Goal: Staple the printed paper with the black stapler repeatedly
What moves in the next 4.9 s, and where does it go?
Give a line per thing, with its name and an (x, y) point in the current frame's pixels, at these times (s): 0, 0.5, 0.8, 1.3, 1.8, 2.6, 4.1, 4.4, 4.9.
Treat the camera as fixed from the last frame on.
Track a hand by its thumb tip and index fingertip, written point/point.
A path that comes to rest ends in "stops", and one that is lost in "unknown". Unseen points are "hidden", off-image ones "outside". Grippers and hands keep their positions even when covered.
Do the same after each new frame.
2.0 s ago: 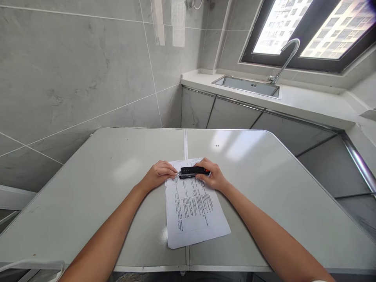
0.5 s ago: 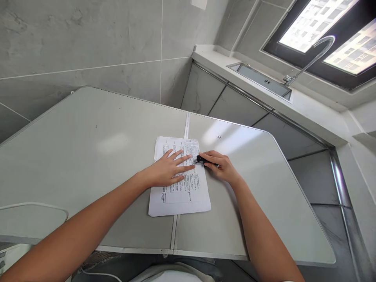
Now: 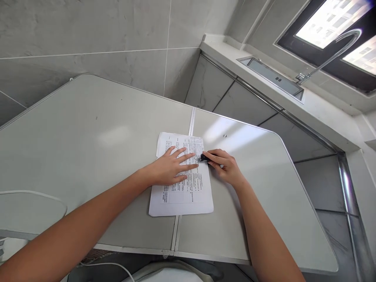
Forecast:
black stapler: (207, 159) (206, 159) (205, 159) (225, 141) (184, 158) (213, 166) (213, 166) (213, 166) (208, 171)
printed paper: (180, 175) (180, 175) (179, 175) (179, 175) (187, 182) (215, 189) (215, 189) (215, 189) (216, 195)
left hand: (187, 177)/(200, 168) (186, 177)/(200, 168) (186, 176)/(200, 167) (181, 152)/(183, 152) (124, 113)/(120, 126) (127, 111)/(128, 122) (113, 105)/(136, 101) (114, 106)/(136, 102) (120, 107)/(137, 107)
right hand: (212, 161)/(203, 153) (212, 161)/(200, 154) (208, 161)/(196, 154) (224, 146)/(227, 140) (189, 164)/(187, 157) (250, 146)/(248, 154) (242, 149)/(241, 155) (242, 148)/(242, 155) (213, 184)/(202, 169)

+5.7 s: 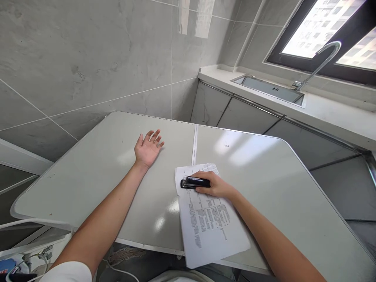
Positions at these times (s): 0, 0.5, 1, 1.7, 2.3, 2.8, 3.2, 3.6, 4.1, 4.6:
black stapler: (196, 183) (161, 168) stops
printed paper: (207, 213) (162, 198) (159, 195) stops
left hand: (142, 133)/(152, 133) (123, 131)/(123, 146) (125, 131)/(126, 146) (125, 132)/(129, 148) (130, 131)/(130, 148) (133, 131)/(129, 145) (151, 136)/(143, 147) (158, 139)/(149, 148) stops
right hand: (197, 190)/(190, 182) (160, 174)/(156, 166) (206, 145)/(205, 144) (183, 140)/(180, 139) (180, 138)/(177, 138) (252, 153)/(255, 160) (251, 149)/(260, 160) (252, 149)/(260, 160) (250, 149)/(259, 160) (248, 150)/(259, 161)

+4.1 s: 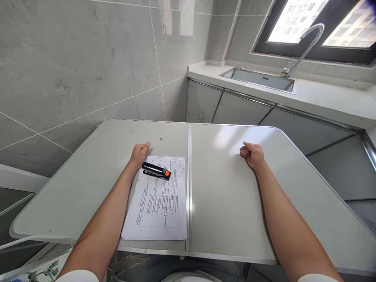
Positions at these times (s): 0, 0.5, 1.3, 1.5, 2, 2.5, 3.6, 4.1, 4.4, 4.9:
black stapler: (156, 171) (156, 171) (156, 171) (156, 171) (156, 171) (156, 171) (156, 171) (173, 170) (181, 167) (186, 164)
printed paper: (157, 197) (157, 197) (157, 197) (157, 197) (157, 197) (157, 197) (156, 197) (178, 195) (189, 191) (191, 190)
left hand: (152, 144)/(143, 153) (151, 143)/(143, 154) (152, 143)/(143, 154) (152, 143)/(143, 154) (154, 144)/(149, 153) (162, 156)/(160, 157) (159, 154)/(158, 156) (158, 150)/(157, 155) (158, 150)/(158, 155) (162, 154)/(160, 158)
right hand: (243, 142)/(254, 152) (242, 143)/(254, 152) (241, 144)/(253, 153) (241, 144)/(252, 153) (241, 144)/(252, 153) (233, 147)/(245, 155) (181, 178)/(178, 177) (197, 174)/(193, 175) (205, 171)/(203, 171) (209, 173)/(209, 173)

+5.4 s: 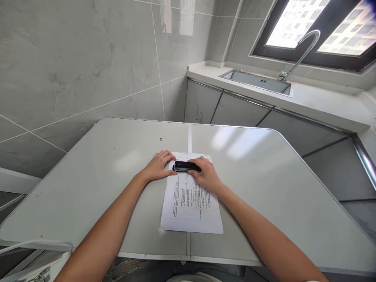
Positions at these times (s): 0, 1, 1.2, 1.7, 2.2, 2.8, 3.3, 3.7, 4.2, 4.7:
left hand: (178, 174)/(177, 162) (177, 169)/(177, 163) (177, 169)/(177, 163) (165, 148)/(175, 153) (168, 154)/(172, 152) (163, 150)/(164, 144) (174, 158)/(179, 154) (167, 154)/(172, 152) (159, 147)/(162, 152) (160, 153)/(162, 149)
right hand: (191, 170)/(187, 164) (203, 157)/(200, 161) (190, 167)/(188, 158) (192, 170)/(182, 167) (198, 164)/(189, 161) (192, 167)/(193, 161) (178, 161)/(174, 160) (192, 151)/(186, 149) (215, 139)/(214, 141) (225, 145)/(228, 147)

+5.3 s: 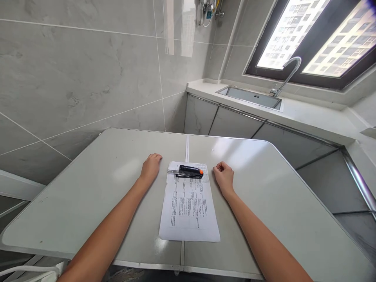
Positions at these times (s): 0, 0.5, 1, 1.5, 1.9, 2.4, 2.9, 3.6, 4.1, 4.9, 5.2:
black stapler: (190, 172) (190, 172) (190, 172) (190, 172) (190, 172) (190, 172) (189, 173) (185, 181) (223, 168) (212, 178) (211, 178)
printed paper: (189, 201) (189, 201) (189, 201) (189, 201) (189, 201) (189, 201) (189, 201) (193, 213) (191, 206) (186, 198) (186, 198)
left hand: (158, 160)/(164, 159) (169, 167)/(170, 166) (172, 169)/(172, 168) (172, 169)/(173, 167) (172, 170)/(173, 168) (174, 173)/(173, 170) (172, 174)/(174, 172) (176, 178)/(176, 176) (181, 186)/(185, 178) (181, 189)/(189, 183) (181, 189)/(189, 183)
right hand: (216, 169)/(217, 171) (213, 169)/(214, 172) (213, 170)/(214, 172) (213, 170)/(214, 173) (213, 171)/(214, 173) (212, 171)/(214, 173) (196, 179)/(193, 168) (186, 184)/(183, 178) (221, 170)/(222, 164) (211, 180)/(202, 174) (210, 180)/(201, 174)

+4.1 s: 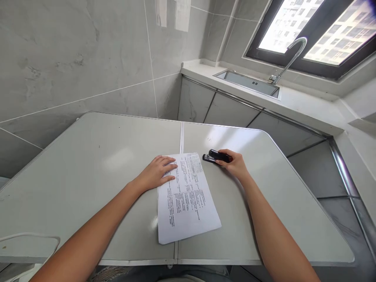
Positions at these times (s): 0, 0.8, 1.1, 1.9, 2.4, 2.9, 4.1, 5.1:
black stapler: (217, 157) (206, 168) (205, 168) (205, 167) (200, 153) (193, 164) (207, 166) (205, 166)
printed paper: (184, 197) (179, 189) (178, 189) (178, 189) (176, 190) (196, 189) (211, 188) (211, 188)
left hand: (174, 177)/(179, 168) (175, 180)/(183, 174) (175, 180)/(183, 174) (173, 180)/(182, 173) (156, 152)/(160, 157) (148, 146)/(149, 153) (145, 144)/(147, 145) (146, 143)/(148, 147)
right hand: (216, 160)/(218, 153) (207, 170)/(197, 164) (206, 170)/(196, 164) (209, 171)/(197, 164) (198, 160)/(200, 157) (196, 170)/(196, 167) (235, 152)/(236, 157) (210, 174)/(204, 158)

